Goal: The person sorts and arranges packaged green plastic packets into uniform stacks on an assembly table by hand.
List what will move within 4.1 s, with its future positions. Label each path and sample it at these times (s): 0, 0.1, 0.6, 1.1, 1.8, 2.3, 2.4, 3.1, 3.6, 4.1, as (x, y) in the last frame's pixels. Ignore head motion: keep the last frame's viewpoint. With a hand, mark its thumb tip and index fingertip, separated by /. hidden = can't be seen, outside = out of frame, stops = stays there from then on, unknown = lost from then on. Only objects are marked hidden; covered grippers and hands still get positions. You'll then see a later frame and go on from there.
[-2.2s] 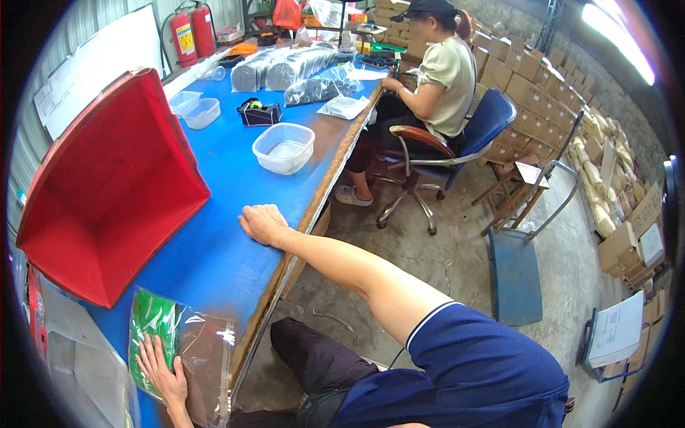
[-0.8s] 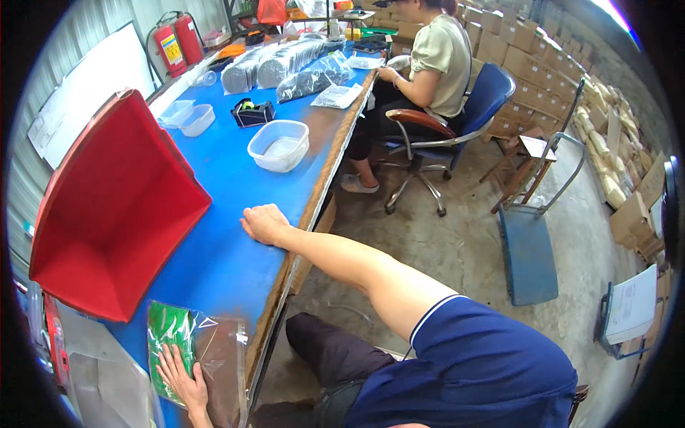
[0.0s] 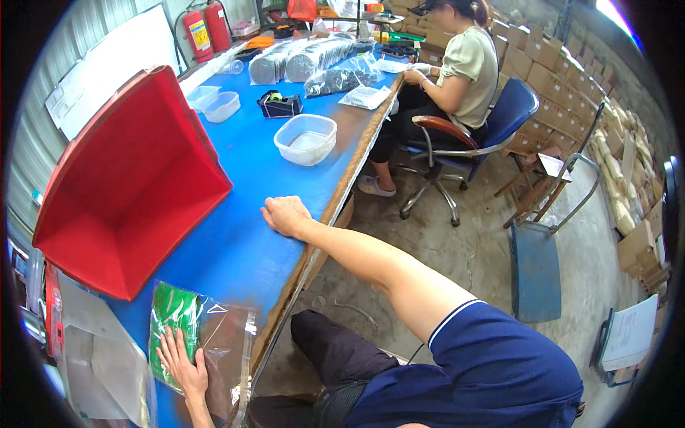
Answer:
clear plastic bag of green packets: (200, 348) (200, 348) (202, 340) (197, 346) (215, 398) (197, 418) (196, 417) (199, 410) (191, 400) outside
left hand: (198, 351)/(175, 330) (197, 353)/(174, 333) (195, 345)/(168, 319) (206, 337)/(176, 320) (229, 393)/(194, 373) (198, 422)/(169, 405) (197, 419)/(167, 401) (196, 411)/(166, 396) (192, 396)/(163, 378) outside
right hand: (262, 211)/(271, 211) (260, 213)/(270, 213) (272, 205)/(283, 206) (263, 208)/(275, 206) (298, 162)/(293, 157) (281, 205)/(272, 186) (266, 221)/(258, 198) (261, 244)/(258, 224) (261, 225)/(257, 209) (251, 306)/(233, 303)

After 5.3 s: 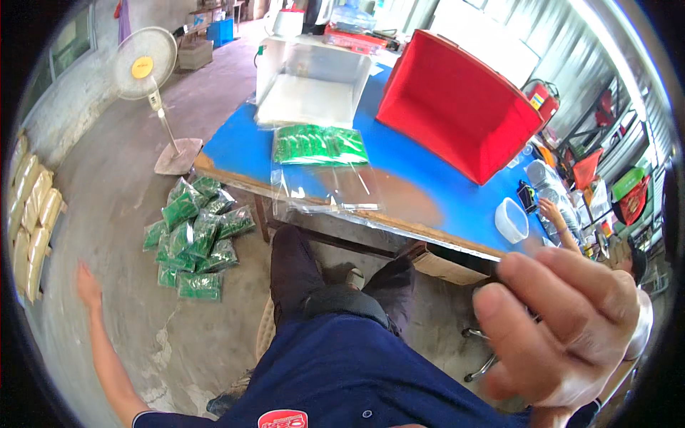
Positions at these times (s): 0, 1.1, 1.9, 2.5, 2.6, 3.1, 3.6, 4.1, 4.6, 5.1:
left hand: (87, 263)/(83, 261) (259, 148)/(254, 139) (224, 129)/(209, 137) (219, 132)/(207, 140) (221, 132)/(208, 139) (220, 132)/(205, 137) (225, 131)/(209, 134) (220, 134)/(209, 139) (224, 131)/(211, 137) (218, 134)/(201, 138)
right hand: (468, 405)/(492, 342) (445, 261)/(397, 343) (354, 230)/(310, 222) (355, 229)/(331, 228) (359, 231)/(336, 231) (352, 226)/(312, 209) (338, 232)/(311, 217) (323, 222)/(279, 203) (328, 238)/(299, 221) (315, 232)/(285, 206)

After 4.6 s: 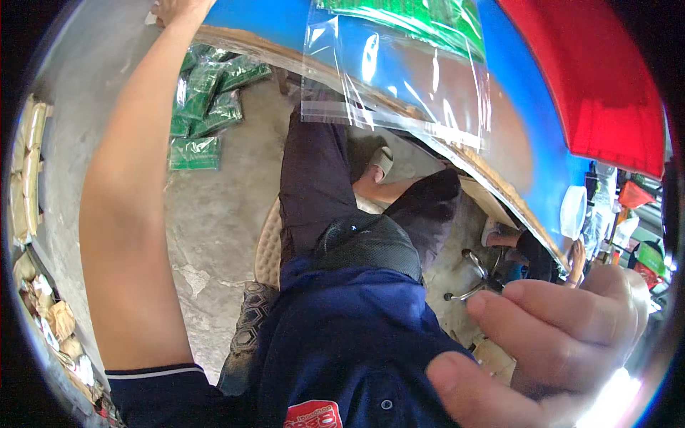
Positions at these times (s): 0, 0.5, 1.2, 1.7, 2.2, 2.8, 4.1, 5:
right hand: (439, 386)/(403, 425) (419, 381)/(367, 383) (408, 399)/(369, 421) outside (412, 420)/outside (480, 403)/outside unknown

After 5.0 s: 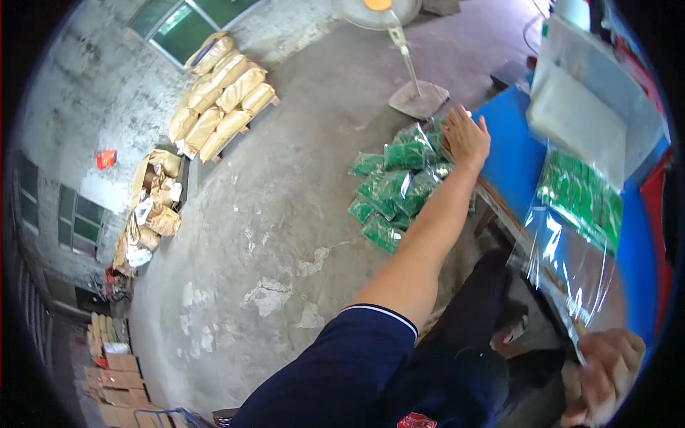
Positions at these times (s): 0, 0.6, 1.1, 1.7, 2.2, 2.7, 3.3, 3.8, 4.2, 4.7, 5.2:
left hand: (478, 117)/(454, 106) (472, 115)/(448, 104) (472, 116)/(451, 105) (475, 118)/(454, 107) (472, 117)/(452, 109) (471, 117)/(452, 109) (468, 117)/(447, 109) (462, 118)/(442, 109) (469, 119)/(450, 110) (474, 121)/(455, 111) (482, 115)/(468, 102)

